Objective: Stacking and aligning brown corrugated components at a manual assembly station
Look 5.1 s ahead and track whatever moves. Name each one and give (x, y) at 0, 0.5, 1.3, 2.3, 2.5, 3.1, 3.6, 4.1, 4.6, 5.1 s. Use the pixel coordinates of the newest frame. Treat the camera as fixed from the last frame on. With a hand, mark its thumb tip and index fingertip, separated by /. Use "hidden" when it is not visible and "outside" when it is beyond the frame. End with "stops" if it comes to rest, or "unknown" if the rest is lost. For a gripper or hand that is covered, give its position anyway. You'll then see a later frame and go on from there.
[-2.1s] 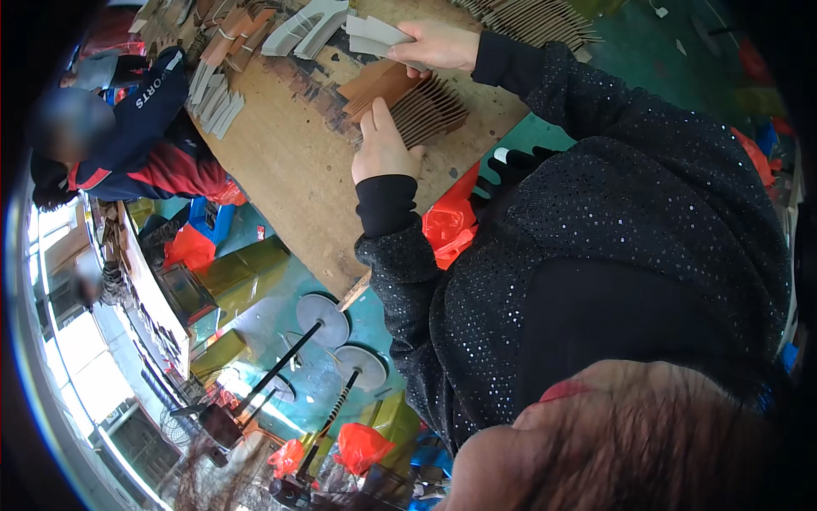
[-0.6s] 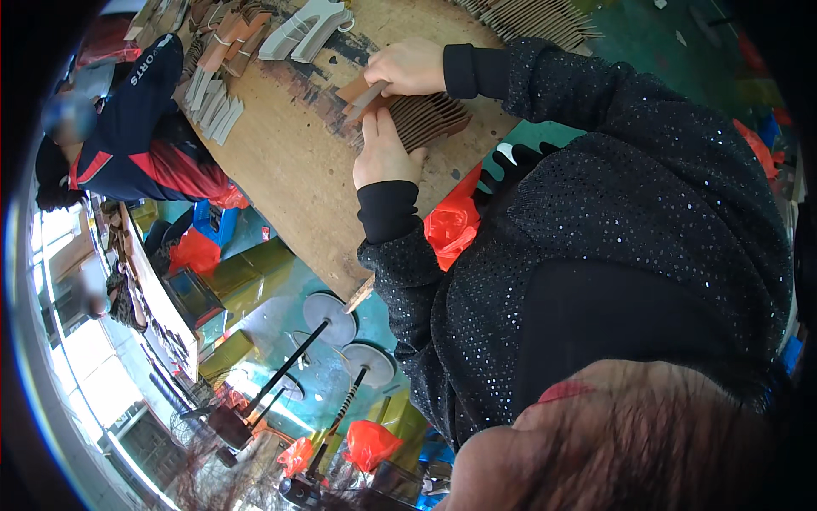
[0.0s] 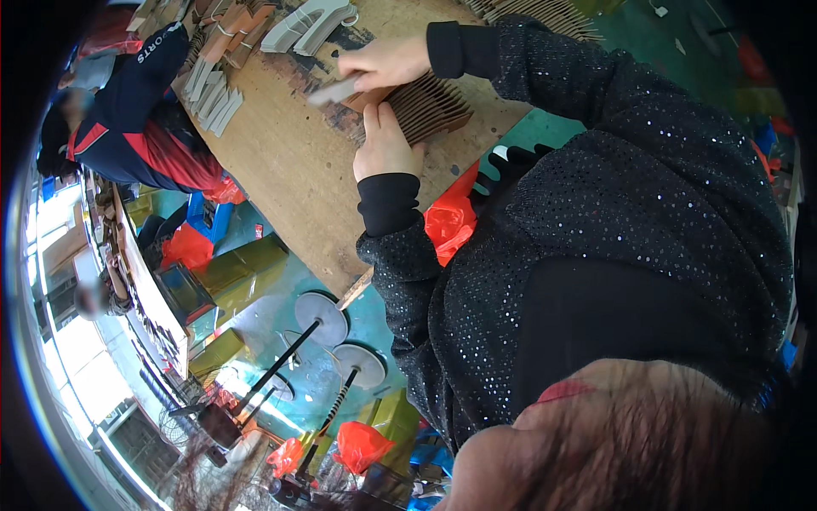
stack of brown corrugated pieces: (424, 107) (424, 116) (424, 112) (423, 112) (424, 111) (410, 106) (409, 117) (423, 107) stops
bunch of grey strips: (336, 91) (348, 116) (366, 94) (351, 113) hidden hidden hidden hidden hidden hidden
bunch of grey strips: hidden hidden hidden hidden hidden hidden (230, 121) (297, 153) (286, 157) (354, 98)
right hand: (357, 86)/(358, 76) (360, 104)/(359, 89) (387, 86)/(378, 75) (366, 93)/(370, 89) (379, 92)/(375, 96) (305, 110)/(307, 108) (249, 116)/(239, 101) (306, 139)/(288, 129) (318, 139)/(297, 137) (386, 86)/(372, 81)

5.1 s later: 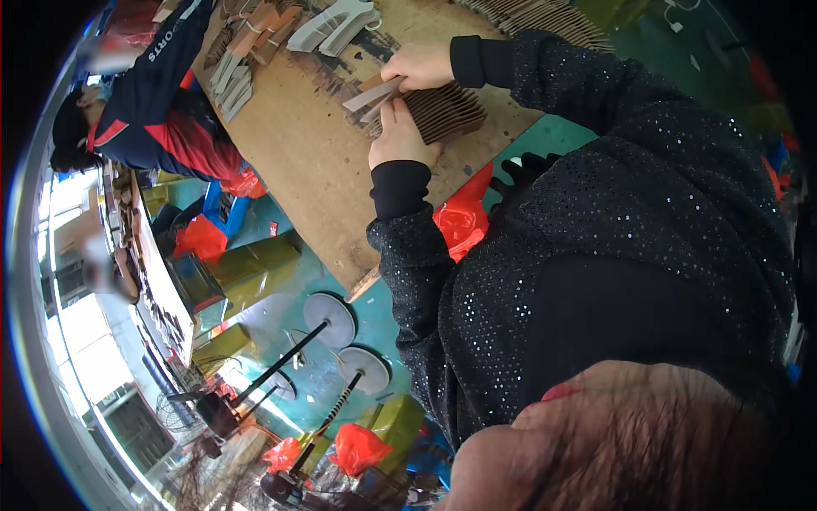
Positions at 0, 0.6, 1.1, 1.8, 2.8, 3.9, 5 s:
bunch of grey strips: (374, 97) (366, 76) (368, 86) (367, 93) (378, 105) (374, 95) (370, 110)
right hand: (406, 88)/(392, 82) (396, 68)/(381, 59) (397, 80)/(389, 70) (391, 91)/(388, 80) (399, 92)/(395, 89) (393, 82)/(392, 75) (393, 95)/(395, 91)

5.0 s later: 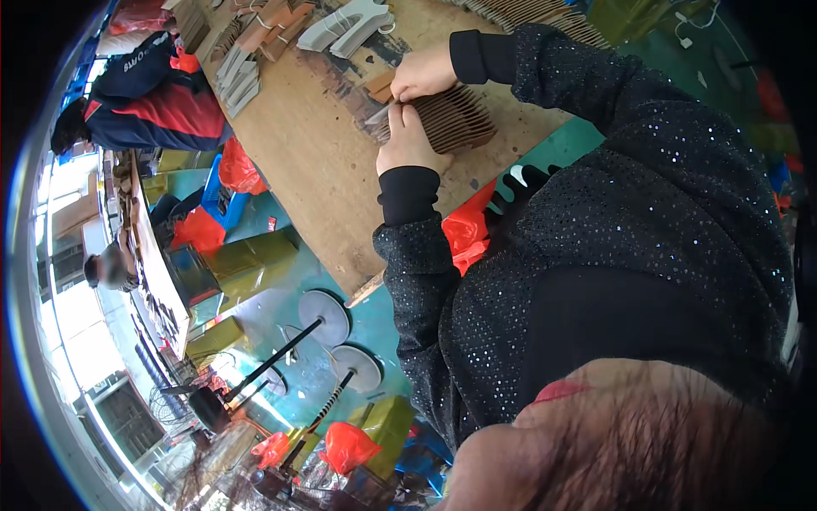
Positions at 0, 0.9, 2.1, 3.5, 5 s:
stack of brown corrugated pieces: (446, 120) (445, 115) (450, 112) (449, 121) (424, 122)
left hand: (450, 155)/(407, 115) (447, 155)/(406, 116) (453, 150)/(412, 114) (452, 155)/(410, 115) (430, 141)/(415, 119)
right hand: (403, 103)/(405, 98) (398, 80)/(394, 75) (405, 85)/(402, 77) (414, 95)/(402, 104) (243, 107)/(237, 95)

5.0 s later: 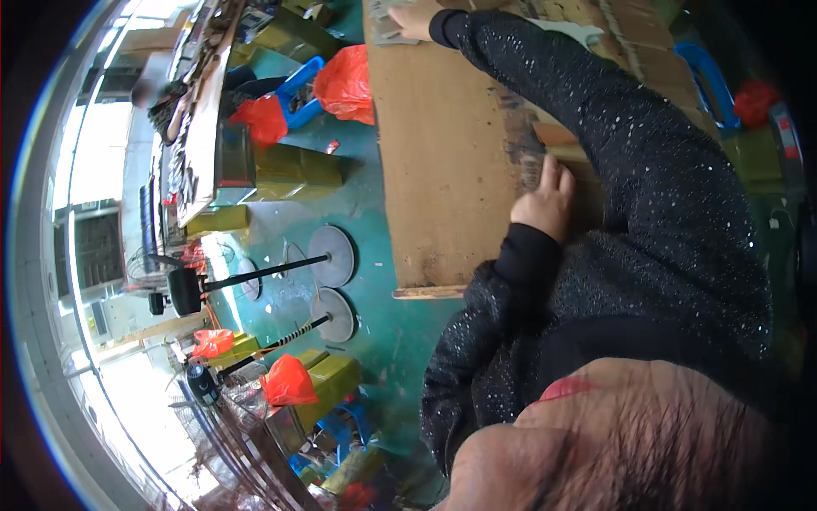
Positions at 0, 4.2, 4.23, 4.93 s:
stack of brown corrugated pieces: (568, 179) (588, 190) (589, 189) (579, 184)
left hand: (561, 197)/(563, 170) (565, 219)/(563, 160) (566, 220)/(564, 160) (566, 211)/(570, 164)
right hand: (400, 28)/(401, 12) (565, 137)/(558, 135) (564, 139)/(558, 137) (424, 27)/(425, 23)

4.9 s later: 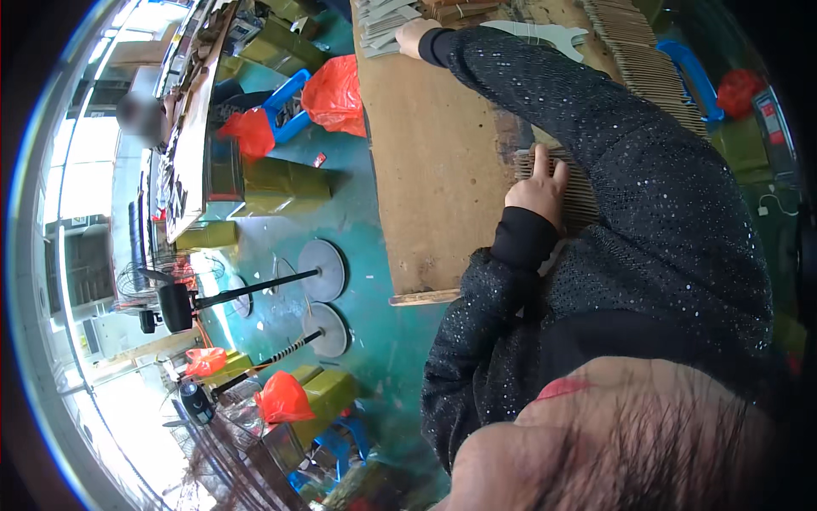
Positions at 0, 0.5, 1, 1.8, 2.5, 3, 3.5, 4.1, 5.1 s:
stack of brown corrugated pieces: (566, 185) (573, 184) (574, 186) (571, 185) (560, 190) (527, 165) (489, 167) (487, 180) (462, 175)
grey strip: hidden (468, 119) (548, 136) hidden hidden hidden hidden hidden hidden
left hand: (555, 213)/(555, 167) (558, 223)/(551, 165) (555, 224)/(548, 169) (546, 219)/(554, 152) (551, 221)/(554, 153) (517, 196)/(522, 130) (481, 198)/(480, 135) (478, 207)/(474, 136) (446, 220)/(435, 141)
right hand: (405, 45)/(406, 41) (496, 114)/(483, 110) (570, 141)/(562, 132) (562, 154)/(561, 146) (578, 232)/(552, 146) (536, 200)/(513, 120) (501, 208)/(479, 122) (511, 215)/(476, 138) (430, 55)/(434, 47)

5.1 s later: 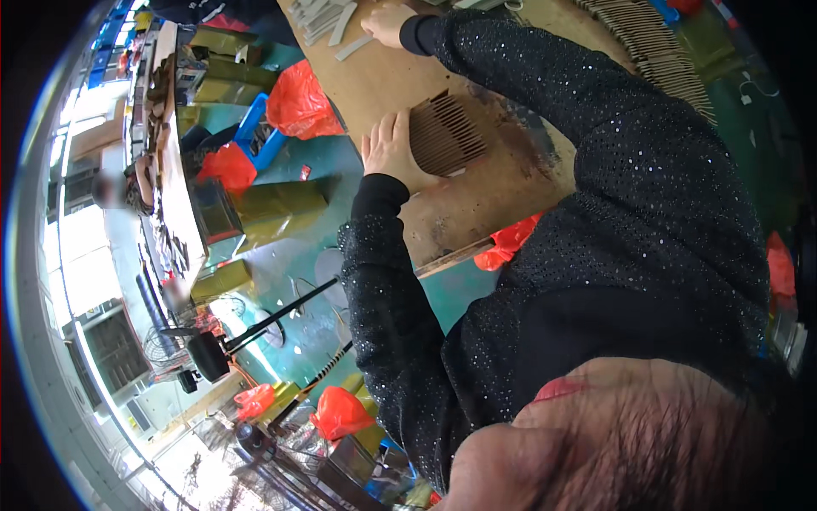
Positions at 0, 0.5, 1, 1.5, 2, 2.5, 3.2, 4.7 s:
stack of brown corrugated pieces: (442, 133) (440, 137) (466, 122) (460, 119) (439, 124) (443, 124) (431, 102) (460, 129)
left hand: (441, 182)/(404, 109) (440, 178)/(401, 110) (461, 169)/(421, 100) (435, 165)/(416, 93) (422, 164)/(402, 99) (425, 158)/(407, 99) (432, 139)/(409, 76) (453, 164)/(423, 107)
right hand: (371, 35)/(372, 27) (411, 106)/(404, 104) (437, 86)/(434, 81) (445, 75)/(443, 69) (426, 82)/(420, 77) (424, 81)/(418, 81) (412, 150)/(422, 146) (464, 211)/(470, 201)

